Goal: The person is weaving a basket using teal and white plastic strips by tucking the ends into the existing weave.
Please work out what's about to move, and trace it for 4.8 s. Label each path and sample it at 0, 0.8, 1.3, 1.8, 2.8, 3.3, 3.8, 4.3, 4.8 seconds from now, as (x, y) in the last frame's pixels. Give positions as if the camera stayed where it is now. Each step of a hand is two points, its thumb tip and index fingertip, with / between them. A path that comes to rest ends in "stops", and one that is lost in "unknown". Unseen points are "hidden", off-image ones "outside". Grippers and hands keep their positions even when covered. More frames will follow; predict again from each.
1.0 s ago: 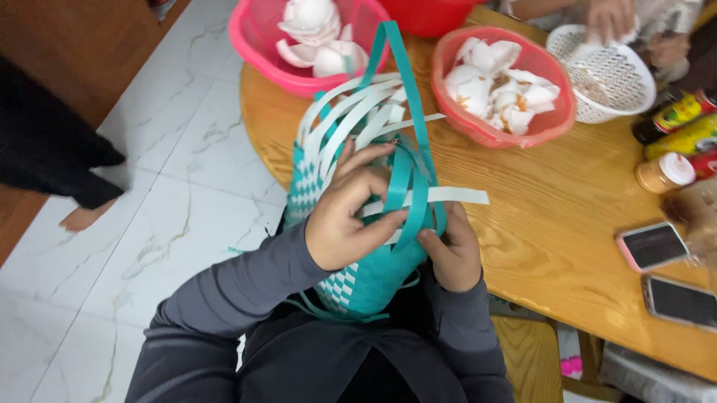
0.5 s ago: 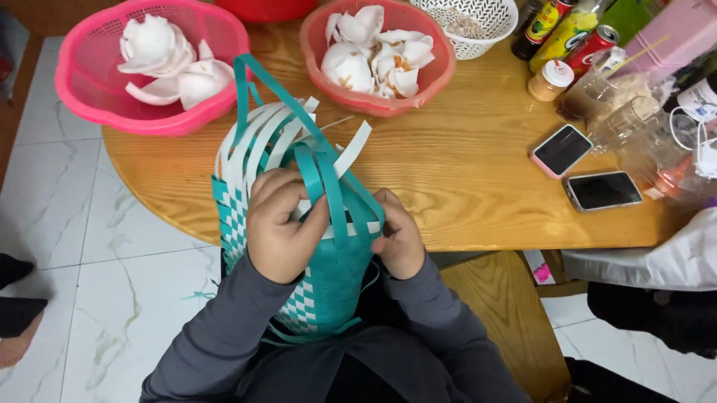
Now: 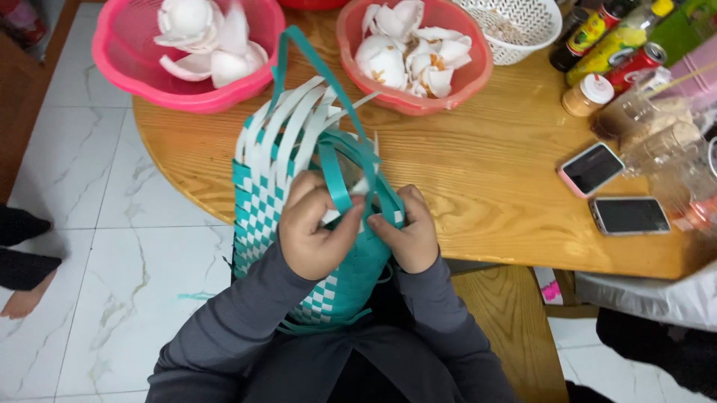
teal and white woven basket: (311, 224) (312, 240) (301, 244) (305, 244) (309, 292) (308, 288) (310, 281) (315, 260) (312, 255)
left hand: (355, 198)/(355, 208) (368, 204)/(378, 198) (303, 245)/(301, 232) (322, 238)/(321, 231) (263, 264)/(260, 274) (281, 205)/(276, 145) (269, 196)/(240, 145) (351, 278)/(327, 276) (368, 278)/(370, 272)
right hand: (369, 214)/(386, 219) (379, 208)/(382, 204) (358, 253)/(383, 247) (349, 236)/(356, 196) (352, 341)/(383, 309) (369, 329)/(392, 300) (373, 313)/(400, 284) (371, 302)/(403, 281) (363, 289)/(369, 272)

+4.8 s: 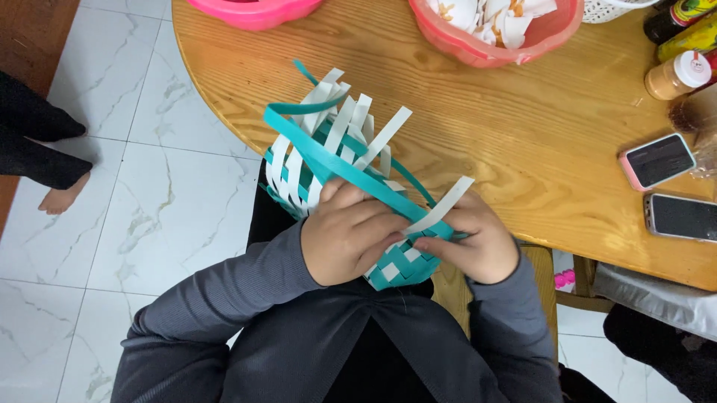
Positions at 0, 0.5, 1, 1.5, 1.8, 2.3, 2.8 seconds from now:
teal and white woven basket: (351, 196) (369, 193) (384, 188) (388, 193) (384, 195) (375, 193) (374, 192)
left hand: (407, 230)/(410, 224) (445, 234)/(451, 232) (437, 237)/(451, 235) (443, 222)/(446, 213) (437, 223)/(441, 216) (419, 190)/(401, 207) (416, 198)/(409, 204)
right hand: (398, 241)/(408, 225) (434, 248)/(462, 245) (445, 236)/(466, 240) (443, 240)/(452, 242) (445, 240)/(452, 241) (447, 221)/(438, 229) (437, 206)/(435, 195)

